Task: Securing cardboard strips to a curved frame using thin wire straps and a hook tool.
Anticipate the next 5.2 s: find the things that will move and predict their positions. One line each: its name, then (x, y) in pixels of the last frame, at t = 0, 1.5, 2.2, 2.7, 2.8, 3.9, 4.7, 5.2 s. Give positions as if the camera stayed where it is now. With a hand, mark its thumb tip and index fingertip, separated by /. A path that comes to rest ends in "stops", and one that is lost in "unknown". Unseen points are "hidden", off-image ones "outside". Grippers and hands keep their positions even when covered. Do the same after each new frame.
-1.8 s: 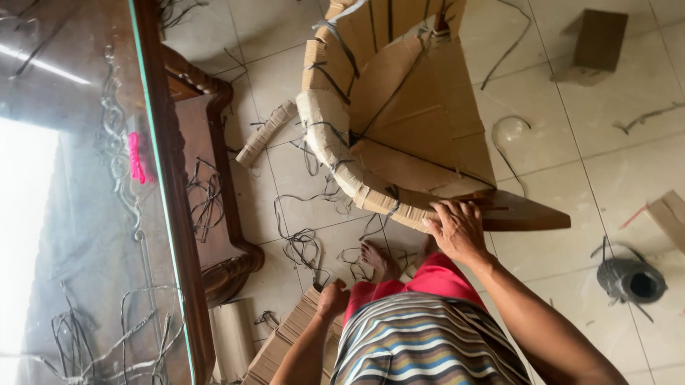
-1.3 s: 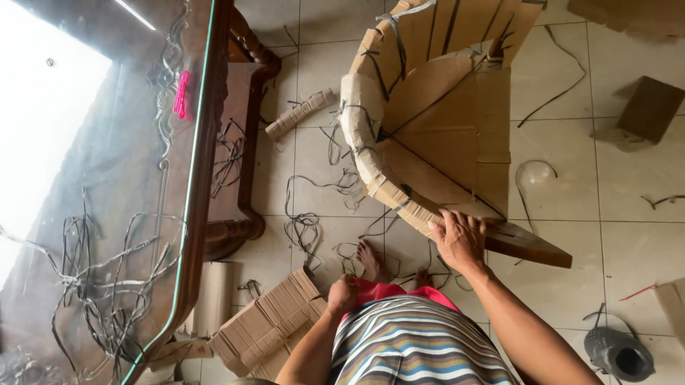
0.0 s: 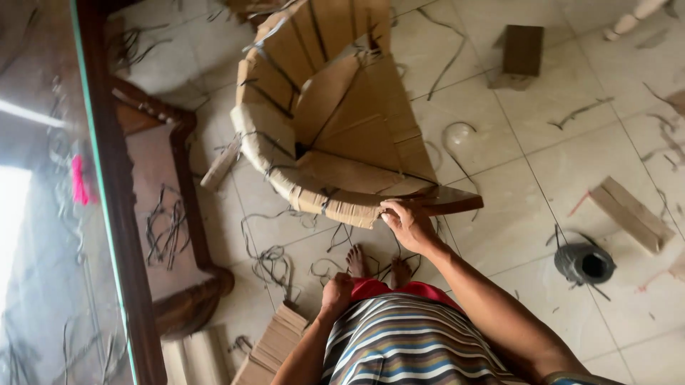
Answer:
thin black strap: (458, 51) (458, 51) (458, 51) (458, 51) (458, 51) (458, 51) (466, 85) (509, 56)
left hand: (348, 283)/(353, 282) (418, 201)/(406, 221) (421, 197)/(426, 211) (437, 176)/(412, 196) (474, 132)/(458, 140) (471, 139)/(455, 155) (480, 131)/(461, 137) (520, 88)/(519, 102)
right hand: (385, 216)/(382, 206) (600, 224)/(589, 220) (565, 134)/(556, 139) (570, 100)/(564, 106) (573, 101)/(568, 108) (455, 84)/(449, 81) (479, 105)/(471, 103) (547, 23)/(540, 9)

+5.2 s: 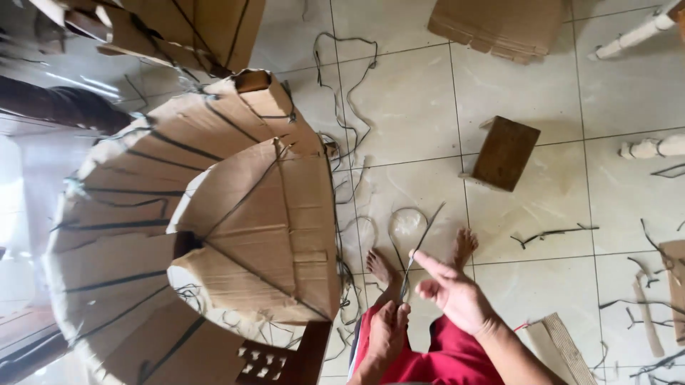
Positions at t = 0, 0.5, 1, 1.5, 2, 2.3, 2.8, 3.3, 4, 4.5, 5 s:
thin black strap: (417, 247) outside outside outside outside outside outside outside outside outside outside
left hand: (405, 307)/(399, 323) outside outside outside outside outside outside outside outside outside outside
right hand: (434, 278)/(449, 236) outside/(383, 356) outside outside outside outside outside outside outside outside outside

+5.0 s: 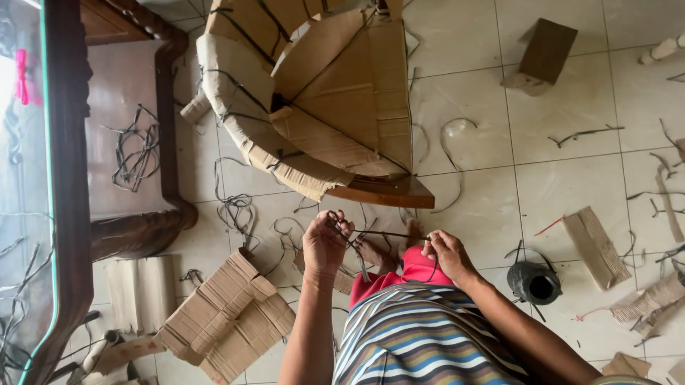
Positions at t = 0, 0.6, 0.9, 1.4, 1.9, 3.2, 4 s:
thin black strap: (387, 233) (423, 232) (452, 260) (432, 286) (362, 336) (312, 284) (368, 234)
left hand: (324, 215)/(331, 218) (371, 218)/(378, 223) (406, 270)/(411, 271) (398, 315)/(400, 313) (336, 366)/(337, 363) (286, 294)/(291, 295) (295, 181)/(301, 195)
right hand: (432, 235)/(425, 245) (471, 220)/(465, 229) (475, 219)/(474, 228) (441, 238)/(445, 246) (368, 297)/(374, 303) (326, 277)/(335, 284) (383, 261)/(378, 268)

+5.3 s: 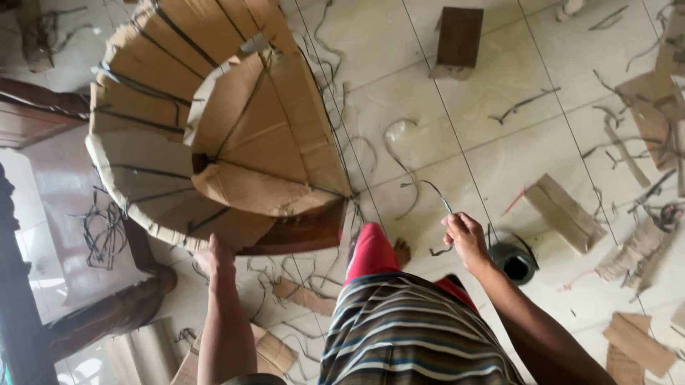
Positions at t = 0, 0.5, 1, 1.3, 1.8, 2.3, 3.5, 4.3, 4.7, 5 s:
thin black strap: (442, 199) (454, 103) (470, 6) outside outside outside outside outside hidden hidden
left hand: (214, 238)/(217, 248) (209, 235)/(207, 257) (290, 163)/(289, 164) (381, 86)/(385, 102) outside outside outside outside outside outside
right hand: (450, 215)/(442, 222) (462, 118)/(456, 129) (476, 17)/(471, 29) outside outside outside outside outside outside outside

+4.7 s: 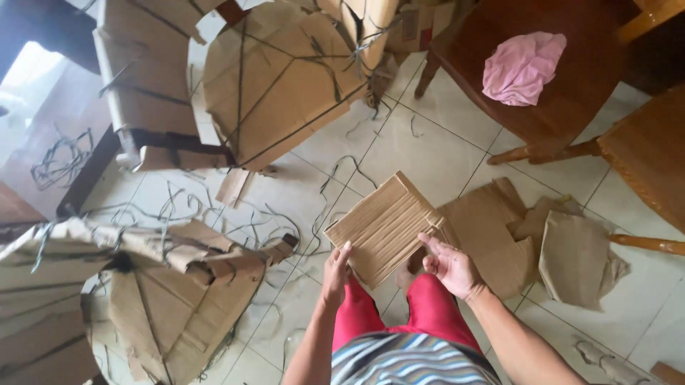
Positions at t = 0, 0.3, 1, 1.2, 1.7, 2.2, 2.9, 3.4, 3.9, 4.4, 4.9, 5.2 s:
small creased rectangular cardboard piece: (384, 228) (362, 264) (337, 283) (318, 301) (297, 368) outside outside outside outside outside outside outside
left hand: (351, 246)/(352, 254) (326, 275)/(327, 291) (263, 314)/(269, 309) (242, 337)/(260, 319) outside outside outside outside outside outside outside outside
right hand: (439, 248)/(427, 237) (424, 261)/(411, 267) (369, 308)/(385, 289) (364, 318)/(375, 302) (350, 371)/(355, 367) outside outside outside outside outside outside outside

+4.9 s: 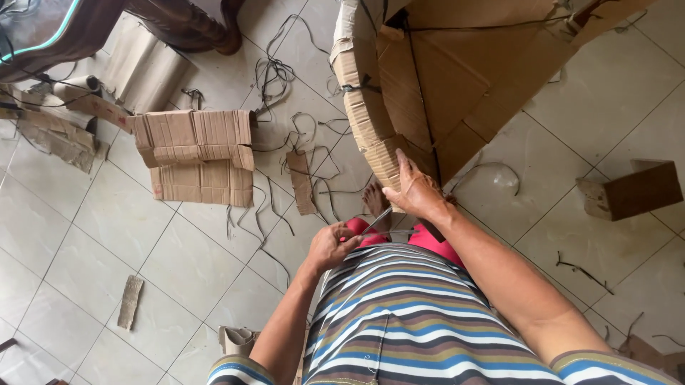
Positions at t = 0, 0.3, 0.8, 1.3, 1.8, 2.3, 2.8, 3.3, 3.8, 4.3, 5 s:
thin black strap: (377, 219) (383, 213) (394, 203) (406, 191) (400, 211) (443, 194) (429, 173) (406, 169) (408, 154) (396, 152) (377, 150)
small creased rectangular cardboard piece: (394, 167) (391, 162) (403, 164) (413, 167) (411, 169) (412, 171) (413, 167) (395, 153) (392, 169) (398, 168) (381, 160)
left hand: (363, 239)/(357, 245) (401, 207)/(390, 212) (409, 171)/(401, 183) (408, 177)/(399, 179) (404, 178)/(401, 177) (408, 184)/(401, 183) (411, 180)/(399, 181) (414, 171)/(403, 177) (409, 172)/(398, 177) (396, 173)/(390, 176) (354, 139)/(352, 152)
right hand: (386, 193)/(398, 152) (395, 188)/(397, 152) (410, 192)/(406, 168) (405, 201)/(404, 201) (399, 242)/(399, 253) (488, 203)/(482, 208) (467, 158)/(472, 155) (404, 158)/(406, 160) (404, 162)/(403, 162) (402, 149)/(411, 154) (397, 143)/(400, 146)

